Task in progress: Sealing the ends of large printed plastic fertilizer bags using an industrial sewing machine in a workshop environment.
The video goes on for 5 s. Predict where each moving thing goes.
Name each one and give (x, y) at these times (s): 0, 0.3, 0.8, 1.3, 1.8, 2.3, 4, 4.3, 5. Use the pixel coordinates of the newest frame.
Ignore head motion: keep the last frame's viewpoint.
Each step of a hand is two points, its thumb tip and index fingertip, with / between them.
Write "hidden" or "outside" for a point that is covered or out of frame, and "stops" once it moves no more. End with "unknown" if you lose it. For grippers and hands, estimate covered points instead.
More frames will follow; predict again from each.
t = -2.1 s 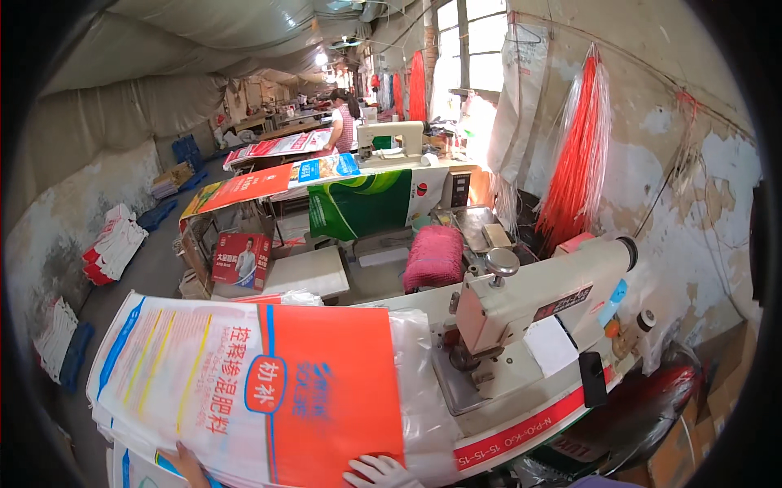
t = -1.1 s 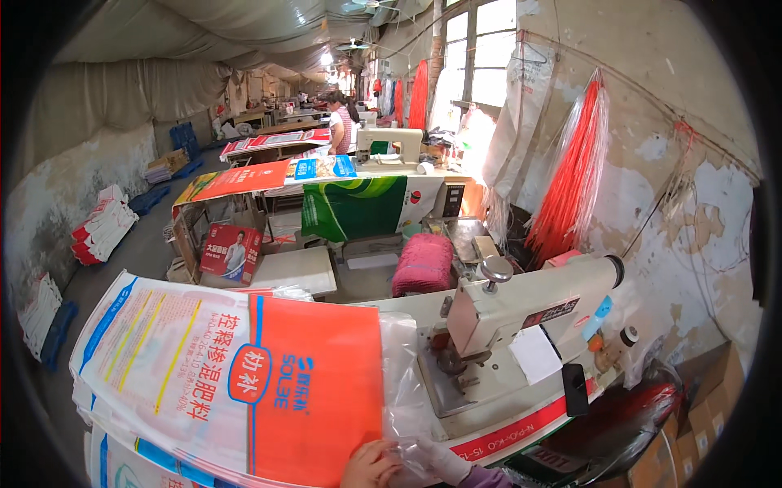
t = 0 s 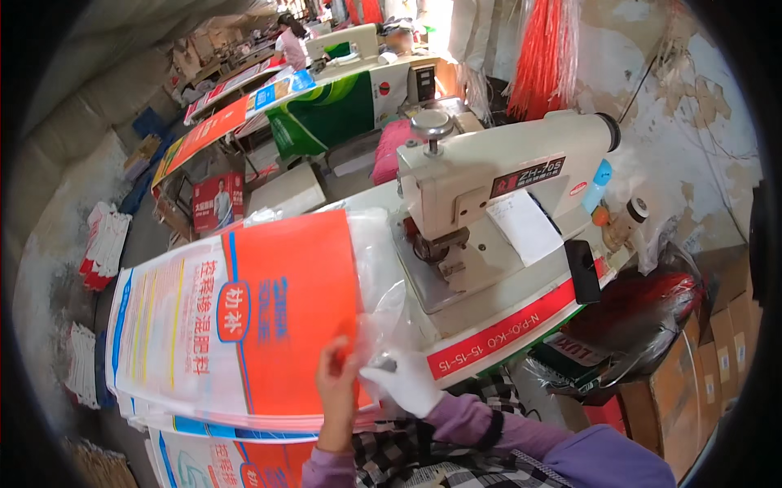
orange and white fertilizer bag with clear liner: (235, 312) (233, 307) (226, 319) (225, 310) (227, 310) (226, 308) (225, 311) (219, 307) (222, 303)
left hand: (363, 364)/(349, 350) (337, 366)/(336, 373) (352, 387)/(354, 387) (355, 383)/(350, 395) (357, 381)/(348, 397) (355, 382)/(348, 396) (353, 382)/(345, 397) (355, 379)/(345, 396) (356, 384)/(345, 402)
right hand: (360, 381)/(364, 370) (354, 383)/(349, 379) (385, 416)/(366, 404) (408, 405)/(394, 389) (408, 406)/(394, 388) (406, 407)/(393, 390) (407, 408)/(394, 390) (415, 353)/(407, 335) (384, 405)/(366, 395)

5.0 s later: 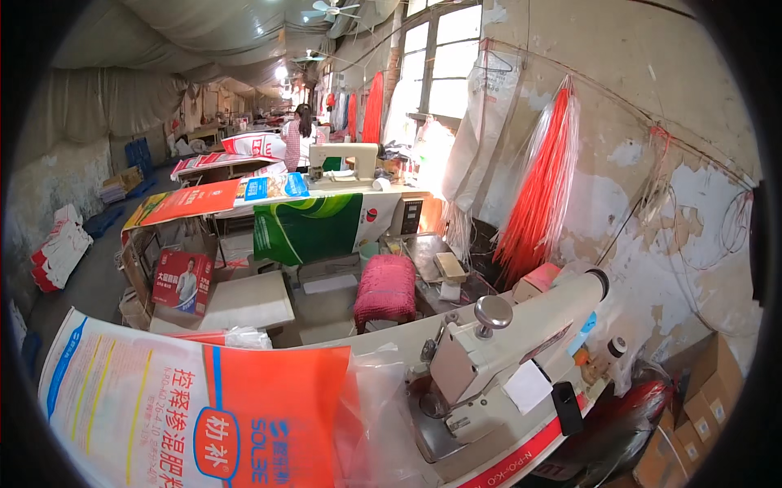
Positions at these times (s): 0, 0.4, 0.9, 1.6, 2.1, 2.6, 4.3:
orange and white fertilizer bag with clear liner: (213, 439) (223, 438) outside outside outside (293, 484) (316, 455)
right hand: outside outside (358, 449)/(356, 442) (359, 468)/(355, 465) outside outside outside

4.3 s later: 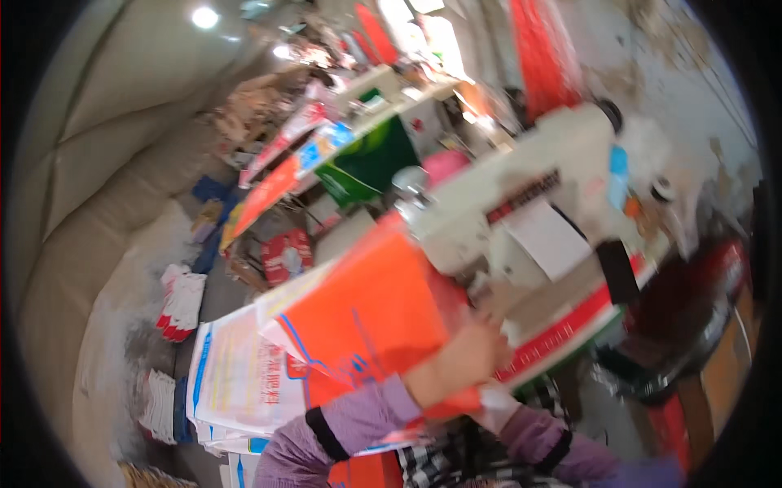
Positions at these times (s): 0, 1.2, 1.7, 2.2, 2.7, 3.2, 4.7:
orange and white fertilizer bag with clear liner: (336, 335) (383, 321) (357, 349) (350, 346) (347, 355) (326, 344) (312, 342)
left hand: (483, 369)/(490, 361) (502, 336)/(514, 324) (460, 436)/(459, 429) (464, 442)/(472, 429) (389, 379)/(403, 346) (171, 271)/(174, 289) (433, 353)/(440, 327)
right hand: (460, 384)/(449, 368) (465, 332)/(471, 304) (486, 411)/(481, 385) (470, 393)/(478, 352) (459, 333)/(461, 302) (443, 414)/(457, 408) (445, 357)/(446, 354)

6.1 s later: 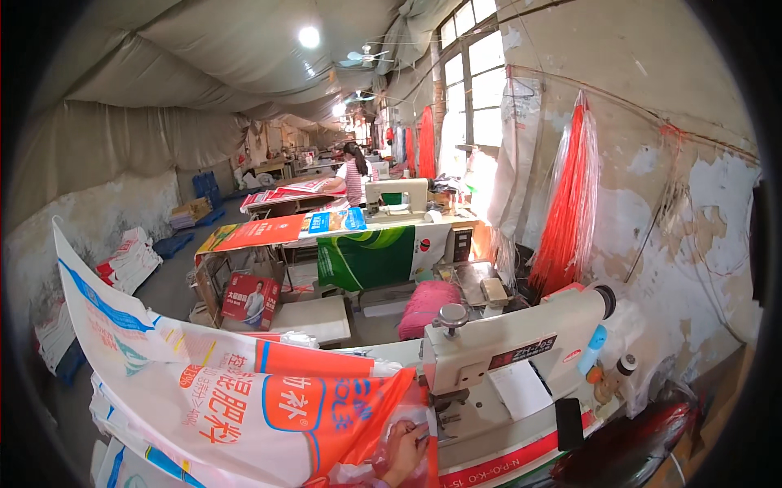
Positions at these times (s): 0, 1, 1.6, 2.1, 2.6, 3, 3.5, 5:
orange and white fertilizer bag with clear liner: (281, 409) (375, 430) (299, 398) (214, 415) (194, 419) (203, 423) (174, 420) outside
orange and white fertilizer bag with clear liner: (281, 357) (281, 357) (281, 357) (281, 357) (281, 357) (281, 357) (281, 357) (233, 408)
left hand: (427, 440)/(426, 425) (406, 416)/(404, 412) (187, 457)/(197, 443) outside outside outside outside outside
right hand: outside outside outside (332, 397)/(341, 372) (323, 416)/(320, 403) (329, 469)/(330, 452) (318, 483)/(312, 480) outside

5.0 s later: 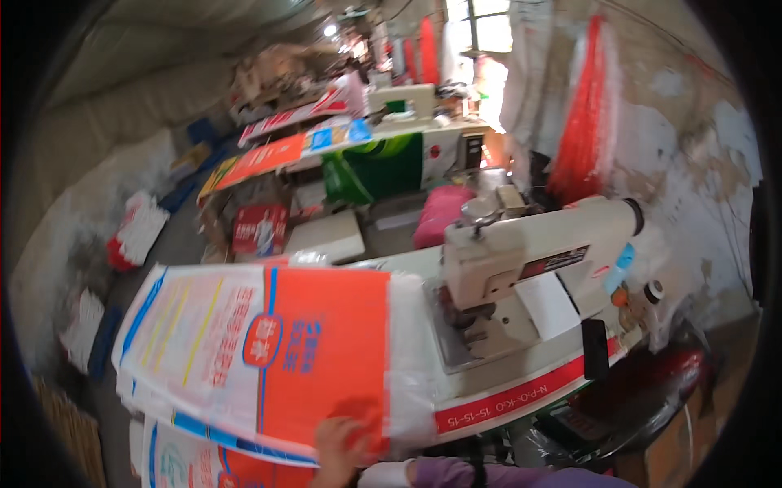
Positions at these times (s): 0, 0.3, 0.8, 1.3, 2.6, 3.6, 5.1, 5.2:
orange and white fertilizer bag with clear liner: (260, 342) (267, 338) (266, 336) (271, 336) (266, 339) (272, 340) (213, 413) (223, 419)
left hand: (362, 441)/(355, 430) (391, 402)/(384, 403) (389, 406)/(391, 401) (371, 373)/(364, 353) (395, 403)/(393, 397) (334, 402)/(340, 406) (166, 484)/(160, 474) (135, 469)/(126, 457)
right hand: outside (434, 387)/(426, 381) (417, 376)/(411, 371) (416, 395)/(410, 396) (400, 392)/(396, 392) (358, 440)/(346, 428) (331, 453)/(329, 440) (303, 484)/(310, 470)

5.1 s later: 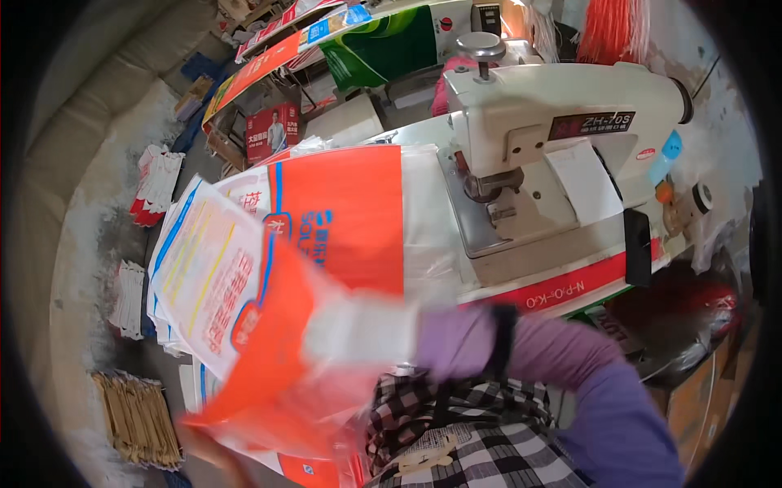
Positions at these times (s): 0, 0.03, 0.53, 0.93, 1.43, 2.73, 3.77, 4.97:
orange and white fertilizer bag with clear liner: (250, 327) (263, 331) (385, 278) (406, 271) (389, 206) (414, 241) (407, 187) (377, 235)
left hand: (223, 411)/(216, 403) (196, 406)/(185, 397) (452, 181)/(462, 183) (463, 197)/(480, 196) (466, 288)/(469, 281) (480, 235)/(488, 211) (444, 281)/(465, 269) (422, 272)/(435, 229)
right hand: (365, 356)/(361, 342) (335, 394)/(342, 378) (539, 342)/(539, 329) (536, 367)/(541, 344) (506, 274)/(514, 249) (505, 314)/(516, 274) (487, 293)/(513, 249) (459, 388)/(453, 374)

